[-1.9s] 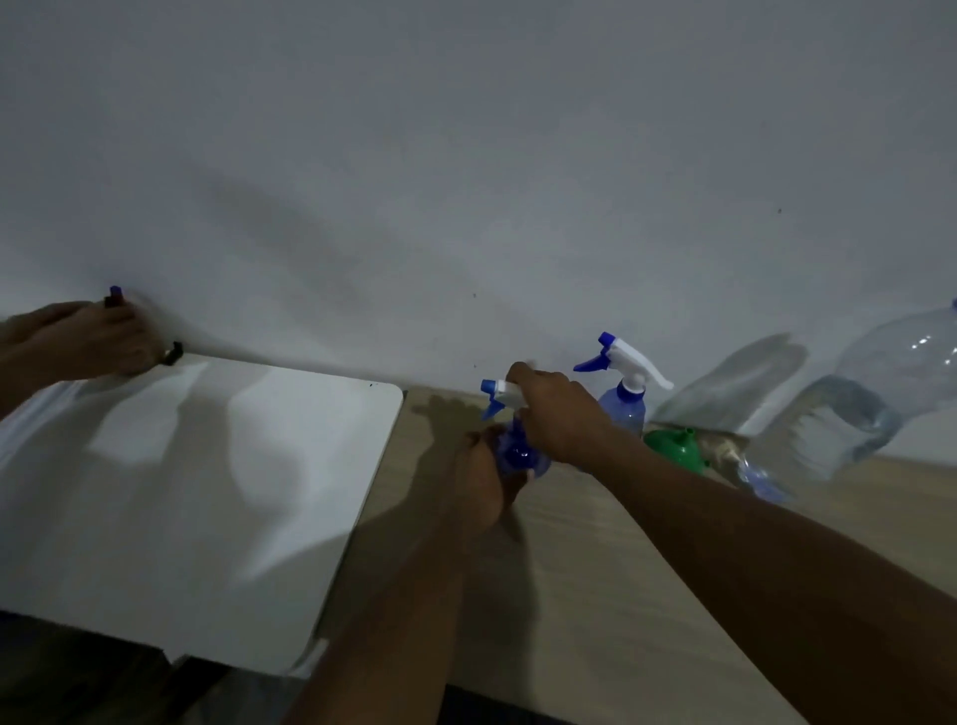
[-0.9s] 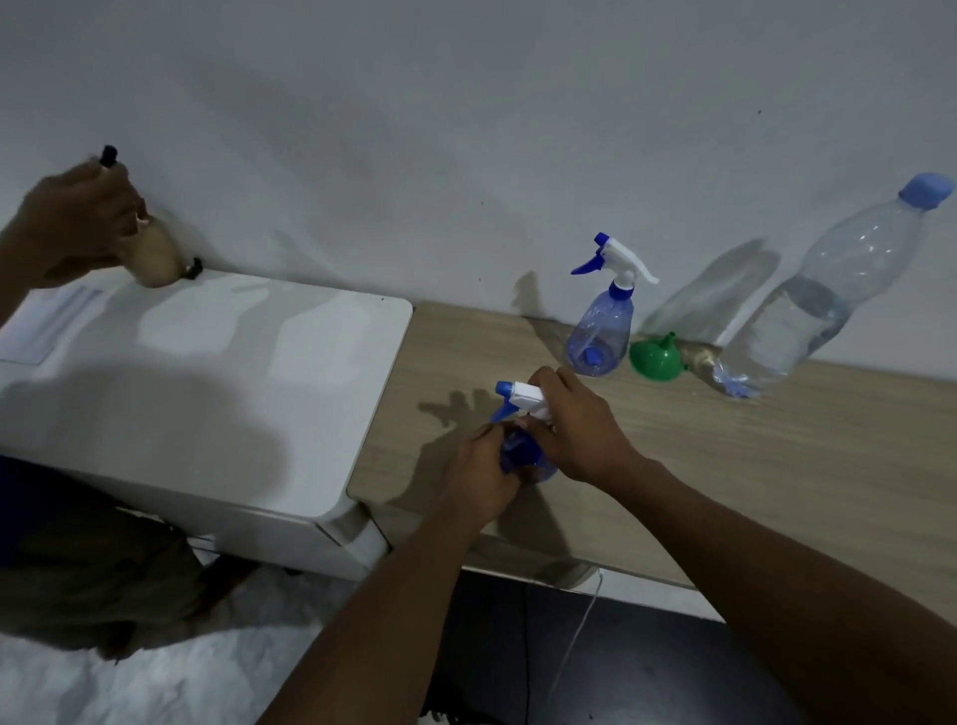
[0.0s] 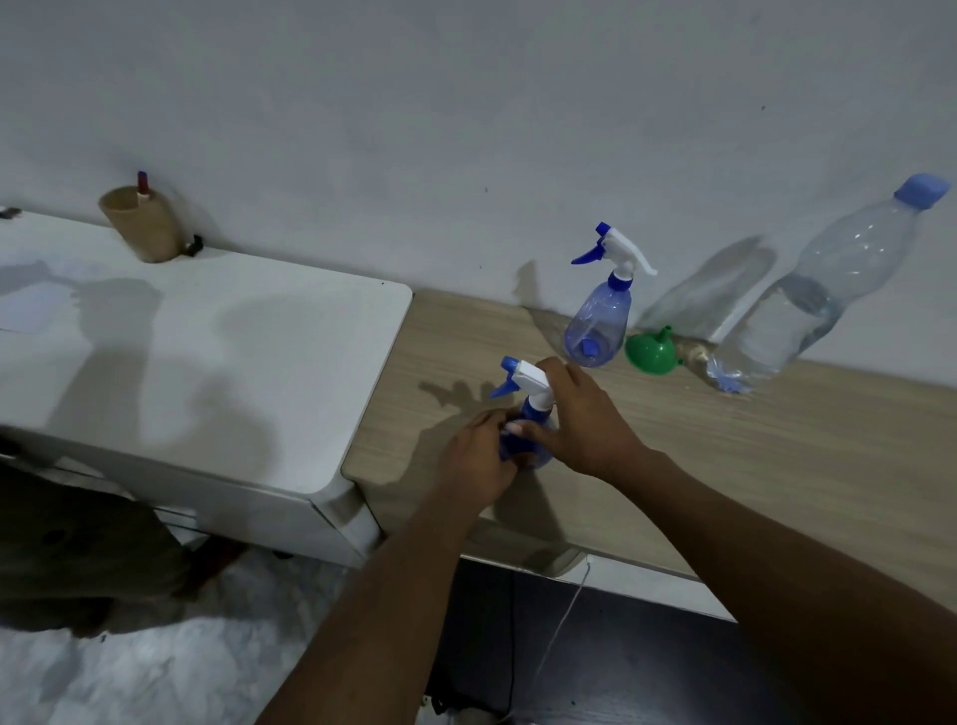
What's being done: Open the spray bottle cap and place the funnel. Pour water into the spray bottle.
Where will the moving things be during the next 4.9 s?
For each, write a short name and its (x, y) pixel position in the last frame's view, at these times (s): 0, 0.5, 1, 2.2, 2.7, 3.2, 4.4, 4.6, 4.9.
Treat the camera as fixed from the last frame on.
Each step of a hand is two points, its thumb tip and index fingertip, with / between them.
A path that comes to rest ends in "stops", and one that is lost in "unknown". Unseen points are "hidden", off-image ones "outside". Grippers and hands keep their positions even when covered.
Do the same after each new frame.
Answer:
round dark blue spray bottle: (522, 438) (522, 440) (527, 441) (552, 436) (560, 429) (561, 429) (554, 439) stops
white spray head with light blue trigger: (528, 378) (525, 377) (526, 379) (616, 474) (613, 481) stops
green plastic funnel: (652, 351) (652, 351) (652, 351) (652, 351) (636, 348) (656, 346) (574, 384) (577, 384) (581, 386)
left hand: (519, 457)/(518, 418) (521, 457)/(515, 415) (525, 463)/(518, 420) (556, 461)/(535, 416) (561, 452)/(540, 409) (565, 455)/(542, 412) (560, 457)/(542, 411) (563, 459)/(544, 412) (563, 455)/(524, 401)
right hand: (516, 425)/(534, 380) (527, 431)/(529, 375) (539, 430)/(529, 380) (629, 508)/(624, 449) (643, 364)/(645, 331) (648, 348)/(666, 324) (568, 425)/(602, 382) (572, 429)/(609, 368) (595, 432)/(639, 366)

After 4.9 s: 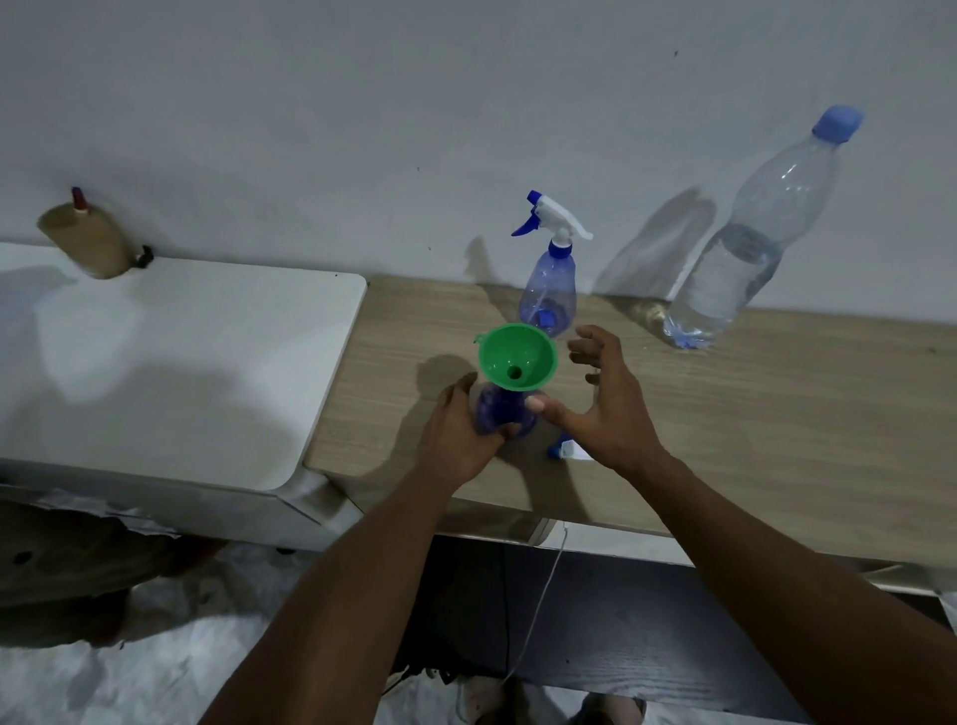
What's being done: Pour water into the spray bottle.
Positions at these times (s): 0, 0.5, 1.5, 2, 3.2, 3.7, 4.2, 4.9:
round dark blue spray bottle: (505, 411) (533, 407) (533, 407) (533, 407) (533, 407) (533, 407) (533, 407) (509, 409)
large clear plastic water bottle: (751, 239) (751, 239) (785, 348) (756, 382) (777, 370) (777, 368) (746, 370) (686, 381)
light blue bottle cap: (837, 124) (837, 124) (879, 216) (864, 258) (794, 414) (755, 461) stops
left hand: (515, 427)/(476, 378) (717, 420)/(689, 401) (875, 328)/(775, 250) (843, 380)/(772, 288) (849, 392)/(779, 287) (834, 391)/(775, 294) (810, 285)/(727, 260) (531, 434)/(479, 368)
right hand: (528, 402)/(572, 332) (774, 237)/(784, 236) (856, 221)/(869, 221) (835, 273)/(843, 256) (798, 437)/(795, 408) (753, 453)/(749, 405) (724, 382)/(745, 344) (651, 387)/(647, 318)

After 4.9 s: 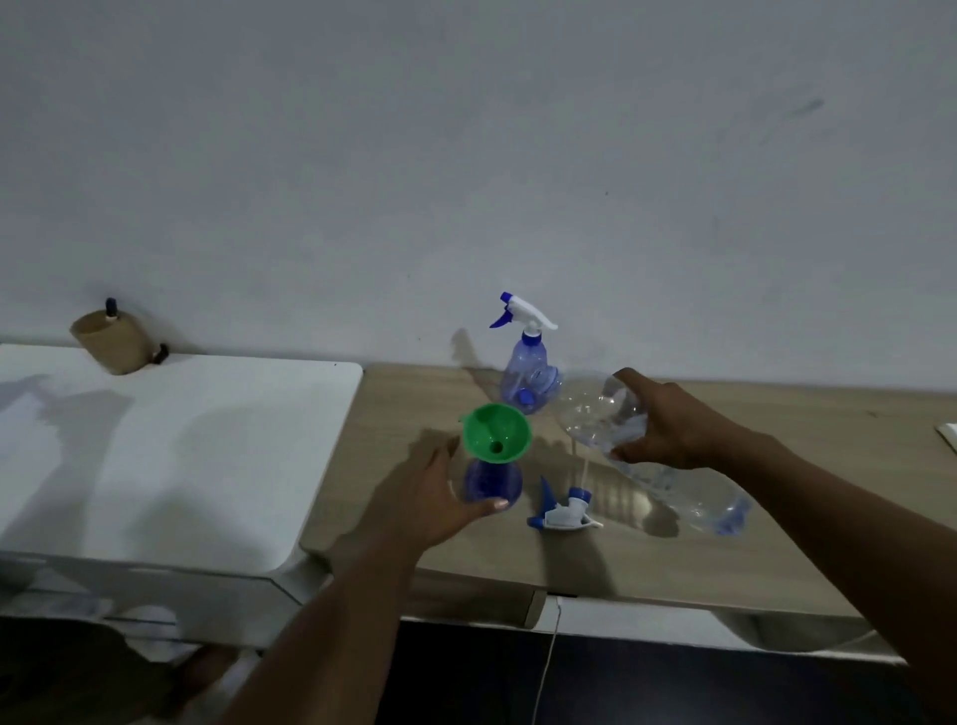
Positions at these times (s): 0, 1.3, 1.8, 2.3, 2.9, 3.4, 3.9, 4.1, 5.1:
large clear plastic water bottle: (643, 448) (625, 445) (627, 441) (631, 437) (633, 435) (653, 413) (671, 413) stops
left hand: (512, 503)/(464, 444) (504, 504)/(490, 466) (506, 502)/(491, 464) (508, 504)/(492, 464) (508, 505)/(493, 468) (511, 506)/(496, 470) (508, 506)/(495, 472) (504, 504)/(494, 472) (508, 499)/(487, 462)
right hand: (613, 455)/(604, 395) (620, 460)/(597, 401) (625, 457)/(600, 397) (633, 451)/(608, 396) (608, 447)/(631, 390) (620, 425)/(667, 376) (662, 450)/(727, 428) (527, 497)/(564, 440) (478, 458)/(496, 382)

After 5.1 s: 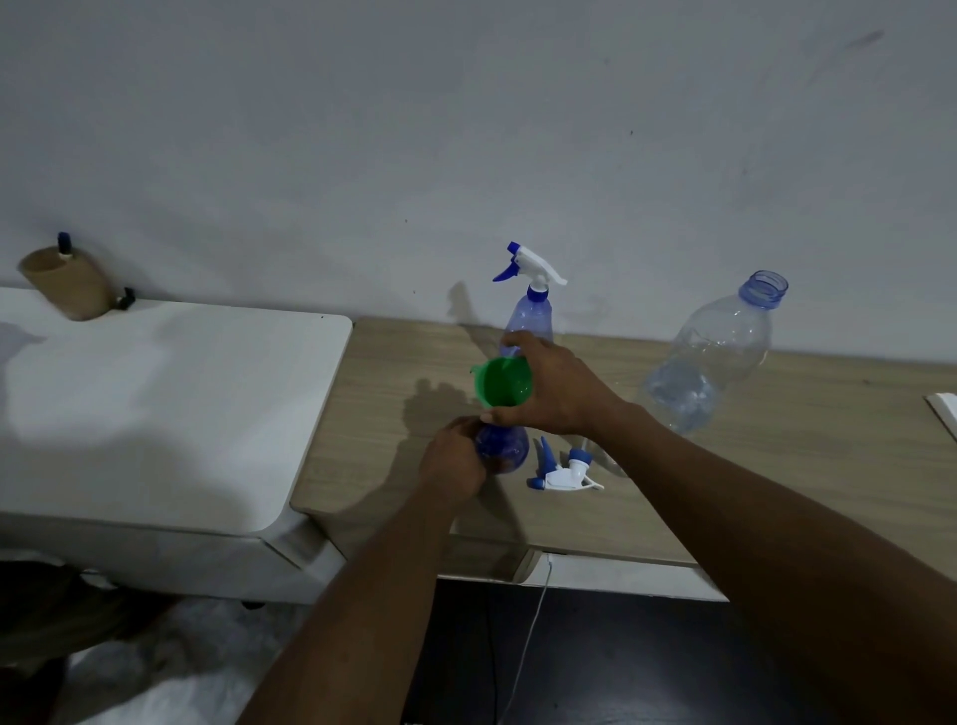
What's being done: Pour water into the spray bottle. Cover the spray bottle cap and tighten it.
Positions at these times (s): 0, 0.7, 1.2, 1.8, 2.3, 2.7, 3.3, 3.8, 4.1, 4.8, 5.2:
white spray head with light blue trigger: (565, 477) (565, 477) (565, 477) (565, 477) (565, 477) (553, 435) (564, 418) (575, 347) (548, 309) (471, 406) (466, 391)
green plastic funnel: (504, 383) (531, 378) (554, 434) (576, 488) stops
left hand: (511, 460)/(488, 423) (511, 463)/(497, 421) (513, 470)/(501, 435) (512, 471)/(493, 429) (513, 467)/(490, 426) (501, 469)/(480, 431) (503, 471)/(482, 429) (508, 470)/(486, 430) (505, 466)/(487, 429) (490, 464)/(485, 434) (486, 462)/(478, 440)
right hand: (486, 418)/(504, 339) (512, 402)/(523, 353) (551, 448)/(562, 429) (549, 513)/(587, 476) (551, 472)/(583, 442) (530, 455)/(541, 429) (541, 445)/(556, 405) (552, 360)/(558, 344) (522, 309)/(535, 307) (491, 421)/(489, 403) (482, 423)/(494, 399)

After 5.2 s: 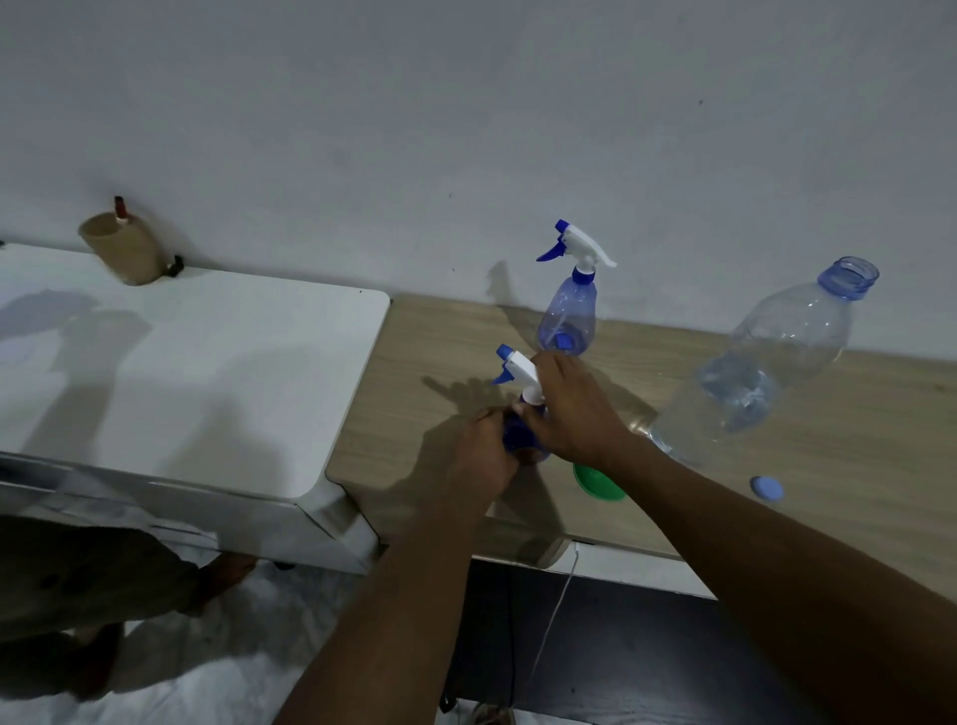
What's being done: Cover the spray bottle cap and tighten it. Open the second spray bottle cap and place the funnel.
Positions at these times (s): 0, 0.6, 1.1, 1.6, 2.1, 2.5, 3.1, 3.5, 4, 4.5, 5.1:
round dark blue spray bottle: (520, 432) (520, 433) (523, 438) (527, 442) (551, 520) (553, 538) (558, 549) (554, 515) (498, 338) (481, 295) (484, 301)
white spray head with light blue trigger: (522, 371) (526, 370) (532, 376) (539, 380) (577, 410) (571, 423) (569, 431) (565, 402) (499, 247) (474, 242) (482, 243)
left hand: (520, 447)/(513, 423) (526, 453)/(518, 425) (523, 455)/(519, 427) (536, 466)/(525, 431) (550, 514)/(542, 486) (553, 525)/(541, 502) (560, 542)/(548, 515) (565, 523)/(544, 484) (507, 355)/(493, 328) (493, 330)/(477, 310) (496, 331)/(490, 304)
right hand: (520, 407)/(534, 383) (519, 410)/(529, 376) (518, 417)/(535, 374) (524, 414)/(539, 381) (546, 408)/(544, 401) (543, 426)/(541, 418) (543, 436)/(540, 429) (553, 398)/(556, 417) (502, 268)/(514, 275) (486, 253)/(484, 250) (494, 213)/(503, 198)

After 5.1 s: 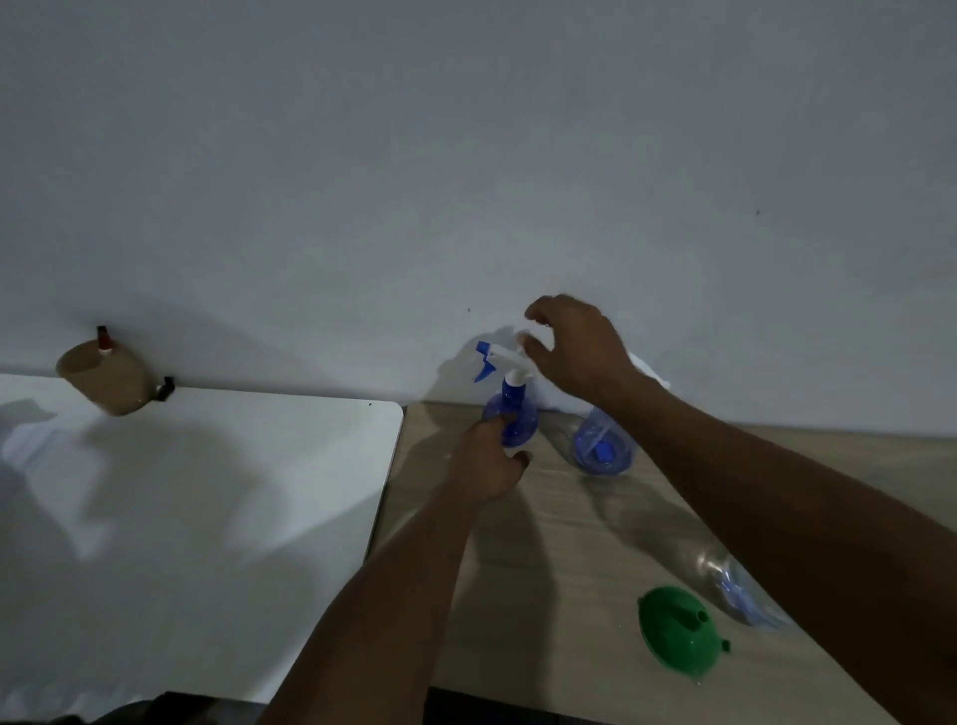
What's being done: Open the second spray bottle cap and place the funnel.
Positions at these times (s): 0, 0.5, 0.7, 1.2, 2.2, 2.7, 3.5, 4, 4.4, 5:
tall pale blue spray bottle: (604, 439) (610, 438) (612, 444) (596, 576) (596, 578) (596, 576) (600, 578) (596, 572) (573, 562) (535, 552)
white spray head with dark blue trigger: (644, 369) (614, 366) (626, 366) (588, 499) (599, 515) (602, 512) (609, 514) (623, 488) (720, 334) (626, 575)
left hand: (529, 457)/(518, 421) (616, 466)/(601, 437) (629, 474)/(603, 422) (626, 594)/(597, 544) (627, 609)/(586, 548) (619, 601)/(585, 549) (618, 603)/(587, 554) (620, 609)/(584, 555) (590, 597)/(558, 548) (555, 592)/(520, 535)
right hand: (523, 335)/(531, 315) (616, 396)/(624, 371) (623, 402)/(633, 372) (578, 534)/(596, 482) (591, 560)/(596, 483) (607, 555)/(592, 484) (615, 558)/(596, 482) (633, 516)/(620, 473) (709, 372)/(716, 326) (649, 598)/(635, 572)

